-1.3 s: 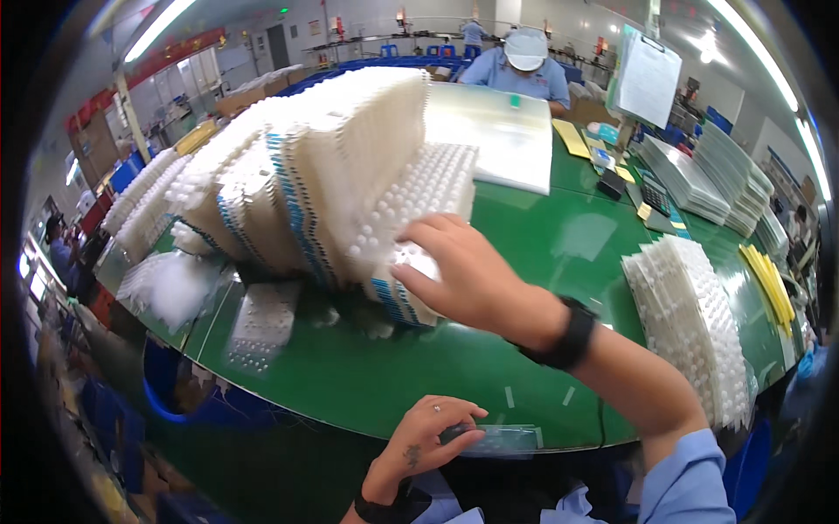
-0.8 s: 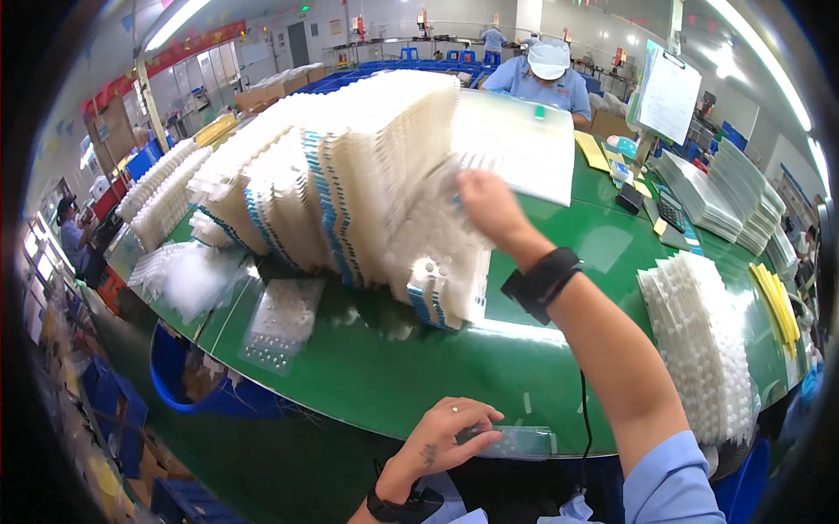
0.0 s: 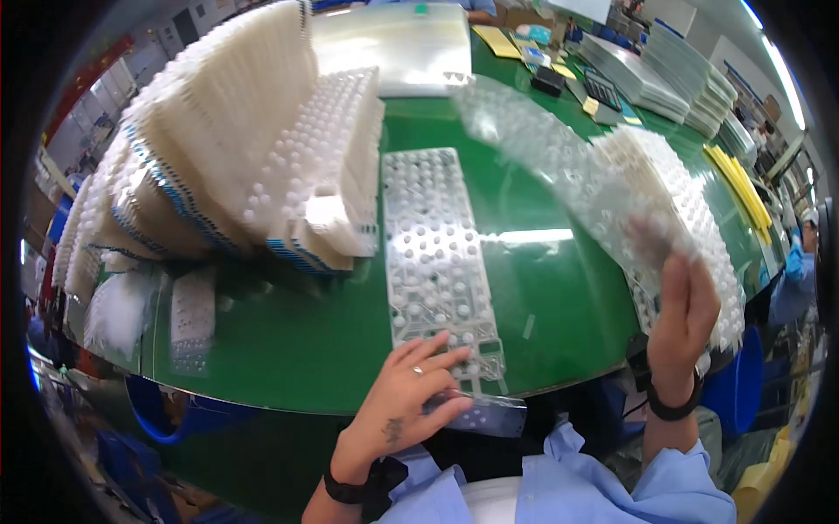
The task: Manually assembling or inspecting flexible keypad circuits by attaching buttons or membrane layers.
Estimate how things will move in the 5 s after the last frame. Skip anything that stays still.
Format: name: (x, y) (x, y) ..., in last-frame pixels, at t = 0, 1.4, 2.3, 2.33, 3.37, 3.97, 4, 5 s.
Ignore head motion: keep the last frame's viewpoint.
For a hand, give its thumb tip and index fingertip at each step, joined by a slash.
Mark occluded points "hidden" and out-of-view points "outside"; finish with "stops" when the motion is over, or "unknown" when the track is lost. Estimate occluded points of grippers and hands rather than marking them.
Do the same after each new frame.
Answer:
clear keypad membrane with white domes: (564, 164) (526, 272) (524, 278) (523, 278) (532, 279) stops
clear keypad membrane with white domes: (437, 255) (405, 272) stops
clear plastic backing strip: (485, 415) (541, 424) (543, 424) (543, 424) (551, 413) (555, 422) (556, 423) (559, 415)
left hand: (465, 410)/(450, 398) (533, 429)/(516, 419) (526, 435)/(509, 425) (526, 435)/(508, 425) (539, 428)/(520, 414) (540, 421)/(526, 422) (540, 422)/(526, 423) (541, 424)/(531, 418)
right hand: (651, 262)/(631, 225) (607, 352)/(607, 346) (587, 341)/(586, 339) (587, 342)/(586, 338) (563, 416)/(566, 389) (573, 425)/(574, 401) (574, 426)/(575, 403) (583, 357)/(581, 353)

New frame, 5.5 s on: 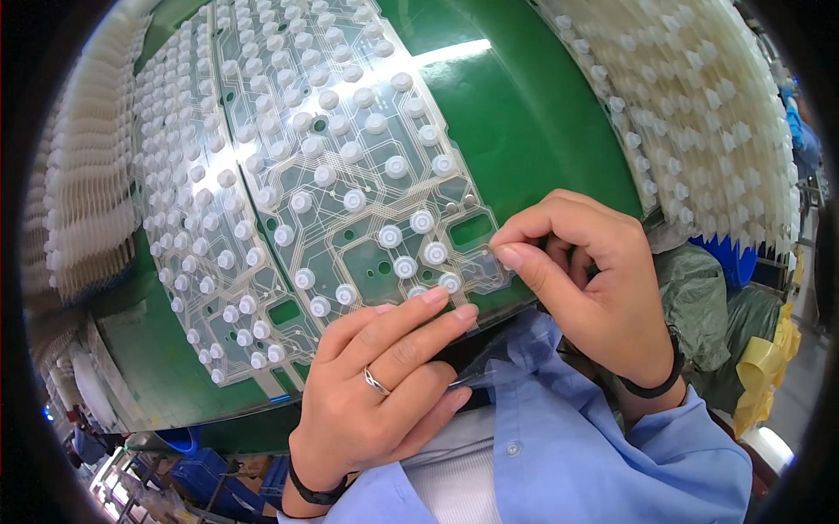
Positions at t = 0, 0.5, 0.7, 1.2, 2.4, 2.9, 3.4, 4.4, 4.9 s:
clear keypad membrane with white domes: (341, 144) (343, 143) (338, 141) (403, 80) (441, 84) stops
clear keypad membrane with white domes: (201, 210) (201, 210) (201, 210) (244, 180) (256, 186) (251, 190) (242, 195) (235, 228) (244, 228)
clear plastic backing strip: (488, 367) (489, 366) (487, 372) (386, 400) (410, 407) (407, 407) (407, 409) (418, 429) (440, 404)
left hand: (455, 388)/(432, 384) (451, 385)/(434, 382) (451, 392)/(432, 387) (338, 421)/(322, 410) (396, 427)/(352, 420) (396, 428)/(352, 423) (396, 429)/(351, 424) (424, 433)/(395, 426) (425, 443)/(380, 429)
right hand: (514, 251)/(507, 246) (510, 270)/(508, 242) (515, 258)/(528, 201) (559, 251)/(537, 206) (405, 275)/(403, 261) (406, 263)/(403, 255) (405, 268)/(401, 259) (421, 443)/(403, 420) (472, 320)/(459, 313)

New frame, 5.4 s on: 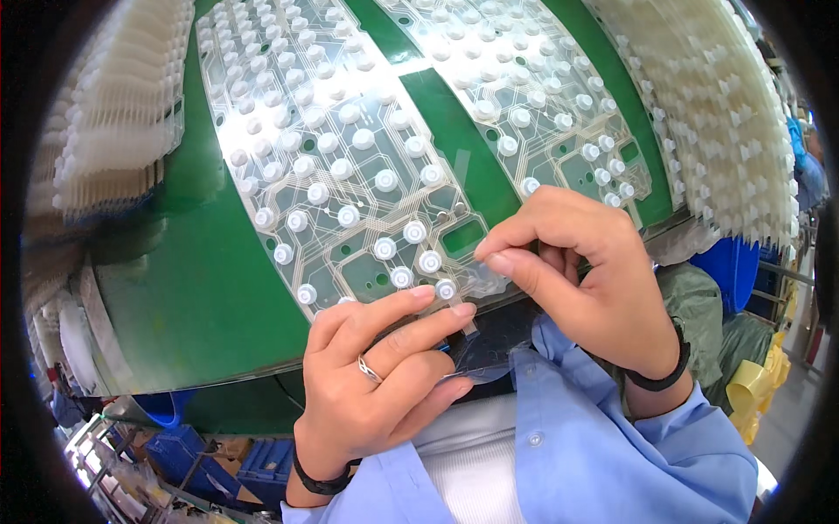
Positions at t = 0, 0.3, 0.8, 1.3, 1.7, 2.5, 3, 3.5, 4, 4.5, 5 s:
clear keypad membrane with white domes: (527, 85) (527, 85) (527, 85) (527, 85) (527, 85) (527, 85) (487, 44) (323, 83) (301, 115) (434, 117) (419, 112)
clear keypad membrane with white domes: (338, 151) (339, 154) (340, 155) (340, 156) (340, 153) (326, 137) (317, 113) (305, 95) hidden hidden hidden
clear plastic backing strip: (488, 354) (487, 352) (489, 352) (487, 352) (482, 351) (490, 346) (471, 355) (458, 374) (442, 395) (425, 418) hidden
left hand: (466, 380)/(426, 376) (466, 380)/(428, 376) (466, 378)/(429, 374) (464, 379)/(427, 375) (456, 376)/(428, 371) (455, 377)/(427, 373) (440, 379)/(417, 376) (453, 369)/(435, 362) (422, 410)/(408, 390) (356, 393)/(373, 359) (102, 354)/(98, 347)
right hand: (507, 259)/(492, 252) (508, 259)/(492, 251) (507, 255)/(490, 247) (505, 256)/(488, 248) (506, 260)/(489, 246) (542, 224)/(548, 163) (653, 241)/(647, 199) (467, 292)/(400, 282) (505, 337)/(484, 302) (569, 273)/(552, 256) (635, 264)/(638, 184)

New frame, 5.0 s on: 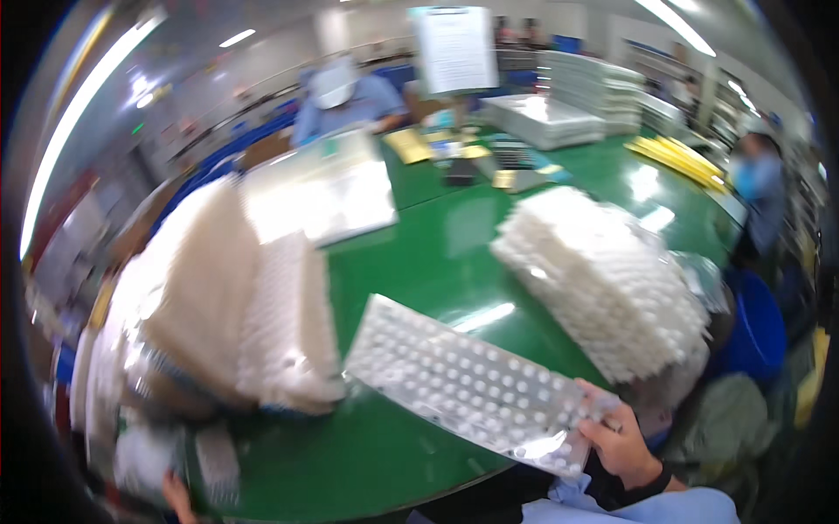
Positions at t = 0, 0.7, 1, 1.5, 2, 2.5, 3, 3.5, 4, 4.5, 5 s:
clear keypad membrane with white domes: (472, 386) (618, 263) stops
clear keypad membrane with white domes: (282, 321) (285, 312) (276, 292) (398, 373) (427, 363) (460, 356) (515, 305) (500, 341) (513, 353) stops
clear keypad membrane with white domes: hidden hidden hidden hidden (389, 375) (400, 380) (453, 363) (445, 374) stops
clear strip with adhesive dots: (218, 465) (218, 465) (218, 465) (218, 465) (218, 465) (218, 465) (218, 465) (225, 451) (232, 447) (505, 481) (539, 484)
left hand: (175, 473)/(171, 467) (303, 389)/(289, 360) (242, 331)/(243, 328) (459, 483)/(451, 468) (447, 508)/(433, 466) (428, 474)/(404, 442) (485, 482)/(474, 443) (240, 468)/(226, 457) (251, 475)/(240, 469) (501, 482)/(491, 447) (519, 490)/(516, 468)
right hand: (586, 426)/(584, 387) (730, 325)/(747, 297) (616, 430)/(609, 422) (471, 475)/(443, 451) (439, 480)/(425, 436) (513, 444)/(479, 431) (600, 357)/(584, 345) (554, 439)/(538, 425) (556, 448)/(544, 428) (554, 453)/(531, 451) (567, 471)/(560, 450)

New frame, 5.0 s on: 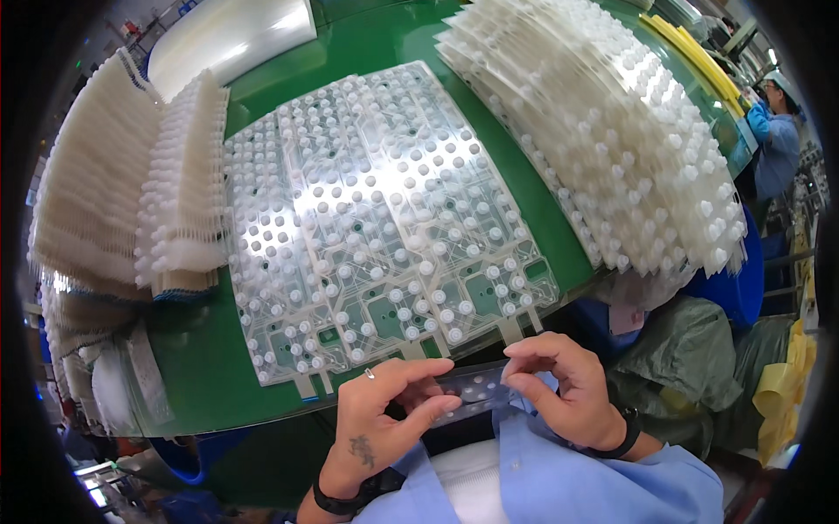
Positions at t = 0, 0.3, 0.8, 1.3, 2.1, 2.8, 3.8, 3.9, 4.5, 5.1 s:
clear keypad membrane with white domes: (452, 196) (452, 196) (452, 196) (449, 204) (454, 214) (460, 213) (465, 200) (465, 200) (456, 197) (449, 199)
clear strip with adhesive dots: (475, 390) (477, 406) (518, 369) (521, 394) (531, 395) (532, 397) (509, 379) (509, 377) (503, 388) (501, 388)
left hand: (444, 401)/(440, 367) (452, 411)/(446, 395) (489, 385)/(477, 378) (501, 385)/(490, 375) (505, 389)/(488, 379) (501, 389)/(487, 377) (471, 374)/(448, 378) (470, 374)/(448, 378) (472, 396)/(446, 396) (469, 403)/(445, 397)
right hand: (511, 384)/(503, 351) (517, 392)/(510, 368) (588, 350)/(595, 337) (557, 290)/(555, 285) (549, 293)/(545, 286) (550, 304)/(544, 283) (556, 362)/(563, 343) (560, 355)/(567, 337) (539, 264)/(538, 258) (539, 267)/(538, 260)

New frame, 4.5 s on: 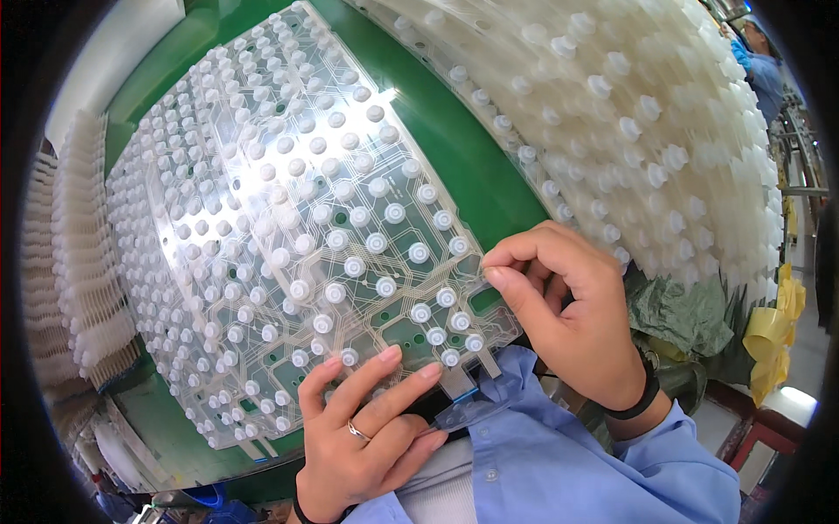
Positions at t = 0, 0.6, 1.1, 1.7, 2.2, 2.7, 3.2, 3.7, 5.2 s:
clear keypad membrane with white domes: (357, 194) (351, 194) (351, 193) (352, 196) (354, 197) (355, 204) (439, 101) (608, 15) (608, 15)
clear keypad membrane with white domes: (236, 242) (236, 242) (236, 242) (236, 242) (236, 242) (236, 242) (255, 239) (252, 236) (284, 259)
clear strip with adhesive dots: (472, 409) (468, 407) (469, 407) (470, 407) (471, 407) (480, 414) (418, 427) (429, 443) (447, 433)
left hand: (434, 435)/(403, 439) (432, 440)/(402, 440) (432, 440)/(402, 440) (431, 440)/(401, 441) (433, 440)/(402, 443) (435, 442)/(409, 444) (384, 432)/(362, 430) (392, 440)/(371, 437) (418, 441)/(389, 439)
right hand: (500, 271)/(498, 264) (501, 272)/(499, 263) (502, 268)/(501, 259) (501, 271)/(497, 264) (498, 272)/(494, 264) (531, 332)/(535, 341) (741, 326)/(763, 170) unknown

